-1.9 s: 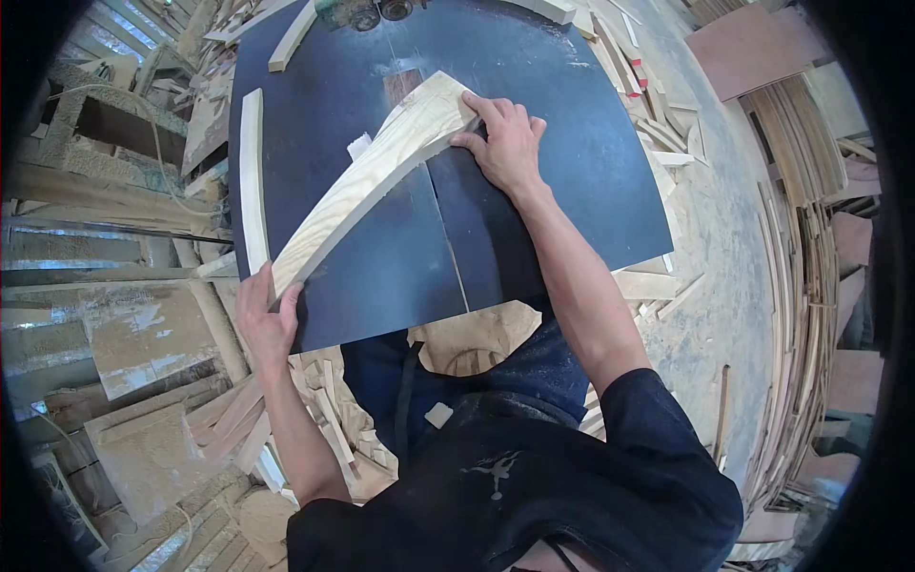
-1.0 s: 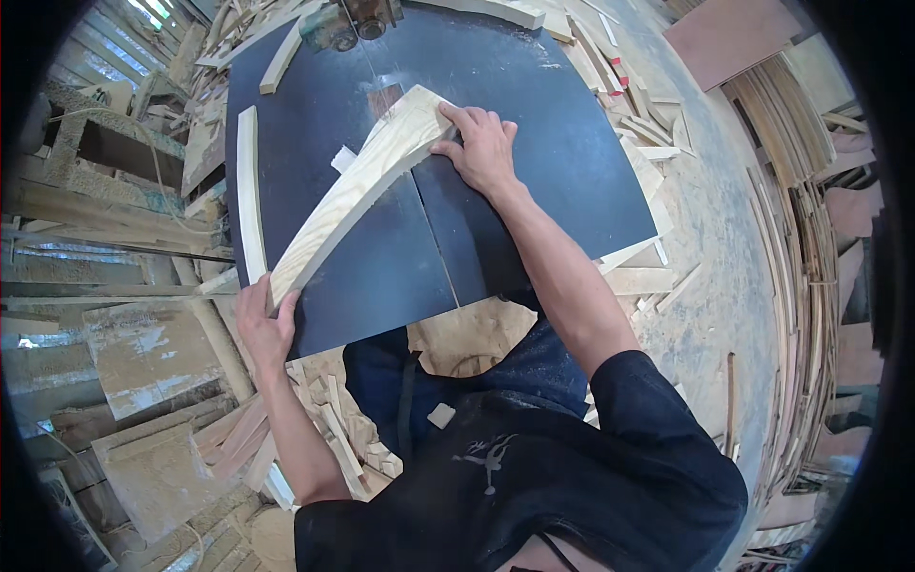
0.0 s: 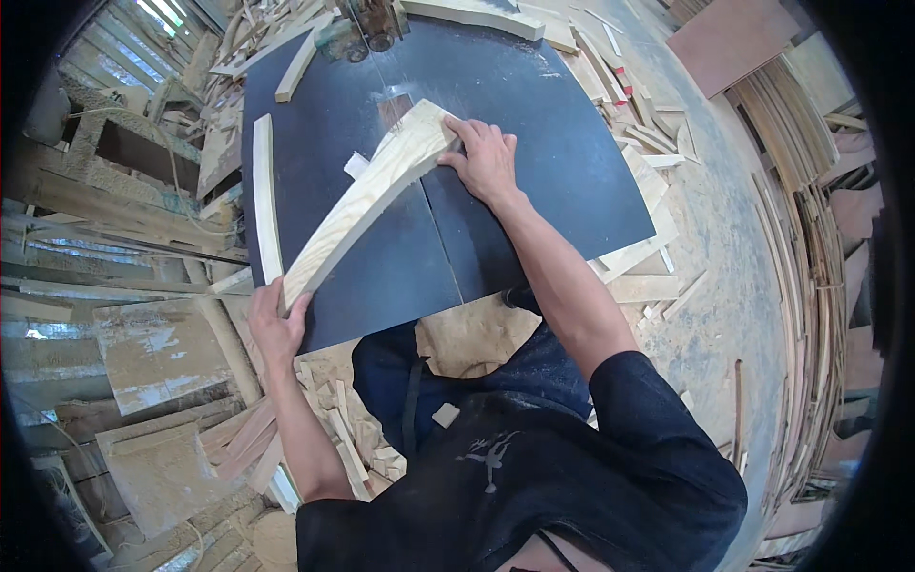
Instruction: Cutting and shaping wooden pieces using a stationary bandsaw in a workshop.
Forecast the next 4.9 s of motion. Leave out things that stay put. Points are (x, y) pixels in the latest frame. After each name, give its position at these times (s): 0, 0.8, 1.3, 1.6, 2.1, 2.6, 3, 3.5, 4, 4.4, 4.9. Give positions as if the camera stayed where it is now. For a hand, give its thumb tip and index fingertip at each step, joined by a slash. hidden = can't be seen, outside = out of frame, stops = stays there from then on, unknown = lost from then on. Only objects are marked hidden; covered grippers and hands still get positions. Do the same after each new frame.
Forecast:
tapered curved wooden leg workpiece: (366, 199) (429, 276) (450, 272) (466, 246) (457, 185) (462, 172) (463, 169) (464, 168) (461, 163) (459, 180) (481, 267)
left hand: (308, 299)/(286, 281) (472, 410)/(437, 379) (408, 205)/(363, 186) (374, 178)/(343, 163) (363, 153)/(340, 150) (363, 143)/(347, 143) (359, 139)/(344, 140) (359, 143)/(342, 146) (356, 137)/(340, 142) (357, 157)/(340, 159) (362, 280)/(341, 264)
right hand: (442, 159)/(451, 120) (461, 341)/(464, 320) (496, 382)/(495, 329) (550, 329)/(546, 290) (563, 256)/(584, 226) (565, 231)/(582, 204) (562, 225)/(580, 200) (564, 222)/(581, 198) (561, 217)/(578, 192) (566, 236)/(582, 211) (595, 295)/(606, 257)

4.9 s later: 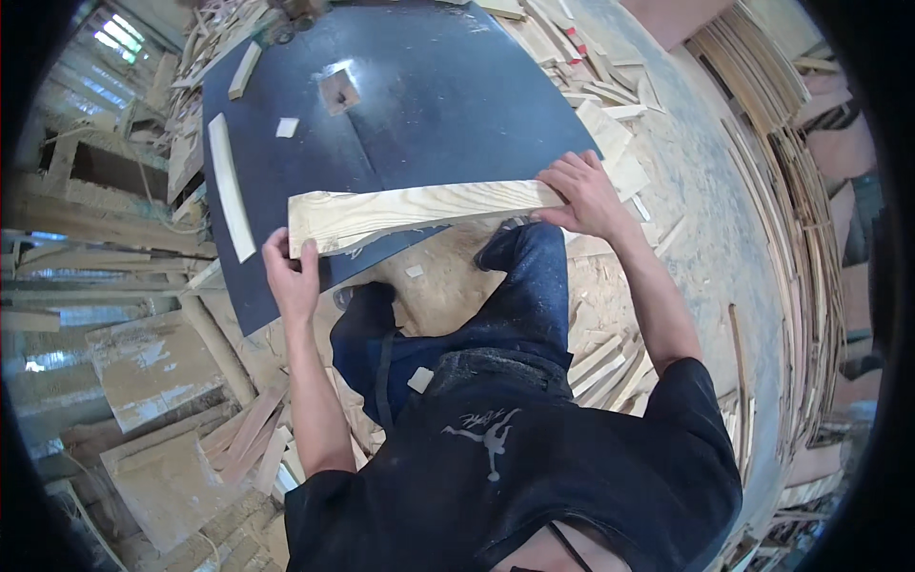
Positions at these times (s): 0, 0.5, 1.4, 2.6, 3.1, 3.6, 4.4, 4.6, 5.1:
tapered curved wooden leg workpiece: (417, 207) (442, 205) (428, 182) (394, 145) (395, 143) stops
left hand: (310, 241)/(292, 231) (305, 243)/(287, 219) (332, 239)/(313, 216) (293, 123)/(299, 120) (289, 117)/(296, 116) stops
right hand: (539, 220)/(544, 181) (589, 213)/(607, 182) (566, 180)/(571, 142) (499, 204)/(513, 172) (494, 201)/(506, 167) (492, 197)/(504, 165) (491, 197)/(502, 165) stops

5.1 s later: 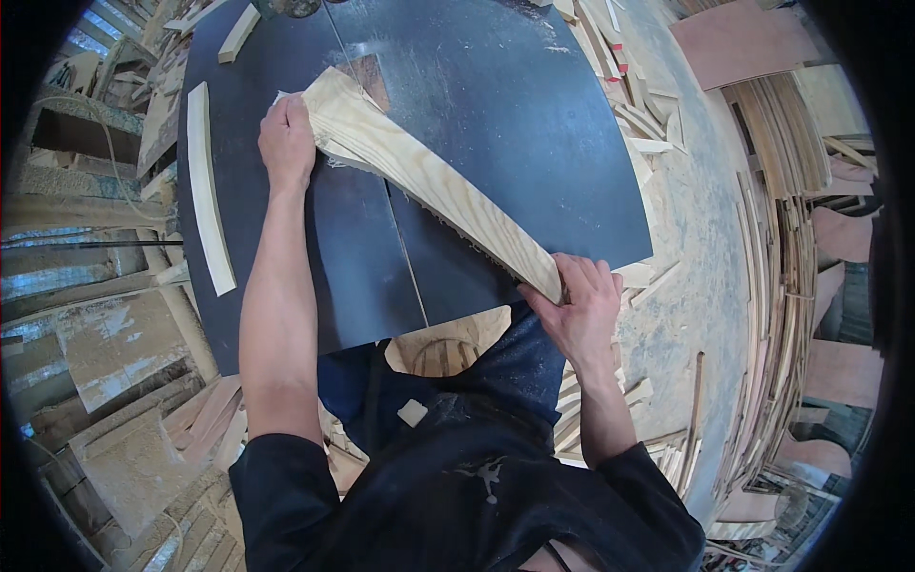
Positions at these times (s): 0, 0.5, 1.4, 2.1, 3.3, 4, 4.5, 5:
tapered curved wooden leg workpiece: (429, 179) (427, 175) (423, 180) (421, 178) (408, 186) (403, 190) (398, 188) (387, 190)
left hand: (296, 99)/(303, 96) (295, 96)/(303, 93) (294, 95)/(301, 94) (294, 90)/(302, 88) (295, 81)/(296, 82) (298, 77)/(300, 80) stops
right hand: (531, 290)/(555, 259) (529, 287)/(554, 256) (520, 296)/(547, 262) (513, 293)/(540, 261) (488, 316)/(512, 280) (475, 329)/(496, 287) (468, 329)/(492, 286) (452, 337)/(476, 290)

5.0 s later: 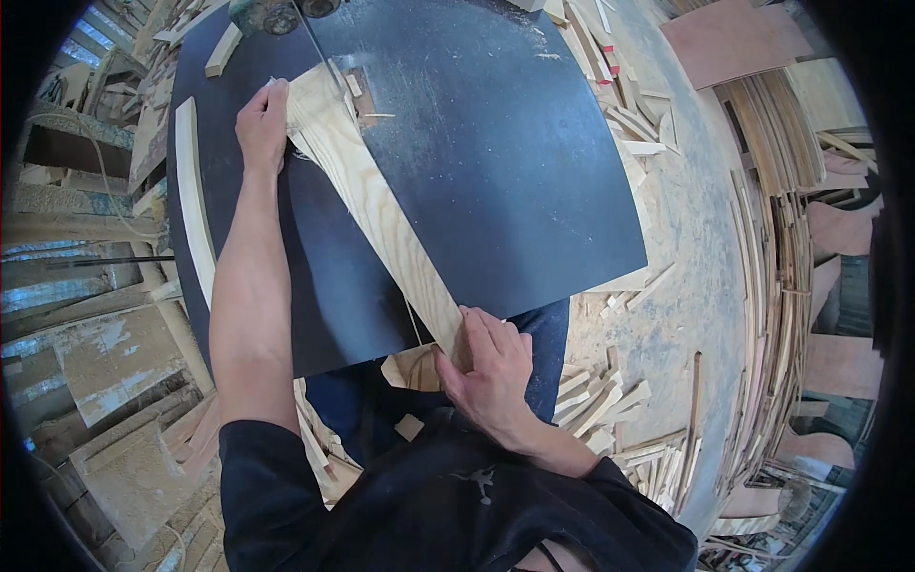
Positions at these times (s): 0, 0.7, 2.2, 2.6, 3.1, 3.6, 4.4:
tapered curved wooden leg workpiece: (375, 207) (375, 209) (357, 259) (355, 233) (343, 223) stops
left hand: (283, 85)/(285, 88) (281, 89)/(284, 95) (353, 426)/(328, 378) (346, 404)/(322, 364) (327, 397)/(307, 355) (319, 394)/(301, 353) (315, 391)/(299, 351)
right hand: (444, 355)/(467, 308) (450, 358)/(470, 311) (412, 178)/(448, 102) (421, 137)/(442, 79) (415, 132)/(432, 80) stops

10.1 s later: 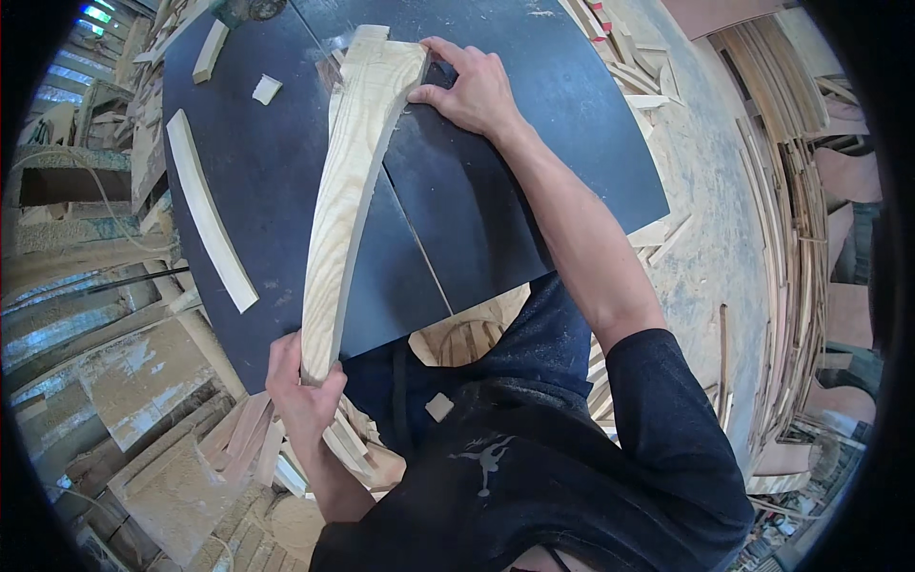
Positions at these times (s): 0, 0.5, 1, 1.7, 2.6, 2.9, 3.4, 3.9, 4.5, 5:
tapered curved wooden leg workpiece: (346, 192) (347, 191) (347, 192) (389, 232) (404, 245) (404, 245) (404, 245) (404, 245) (412, 237) (384, 200)
long curved wooden strip: (199, 214) (199, 214) (199, 214) (199, 214) (199, 214) (199, 214) (197, 176) (206, 168) stops
small square wood offcut: (266, 89) (266, 89) (266, 89) (266, 89) (265, 91) (229, 108) (221, 103) (212, 98) stops
left hand: (336, 370)/(313, 330) (342, 368)/(319, 328) (348, 366)/(325, 328) (369, 407)/(346, 363) (276, 97)/(256, 83) (234, 95)/(219, 96) (214, 192)/(197, 175) (223, 191)/(205, 164) (356, 326)/(315, 271) (401, 358)/(366, 321)
right hand: (411, 96)/(426, 42) (411, 91)/(424, 40) (412, 87)/(423, 38) (465, 138)/(477, 86) (506, 115)/(505, 107) (501, 111)/(501, 103) (503, 111)/(501, 110) (497, 109)/(498, 105) (468, 131)/(476, 73) (437, 99)/(431, 44)

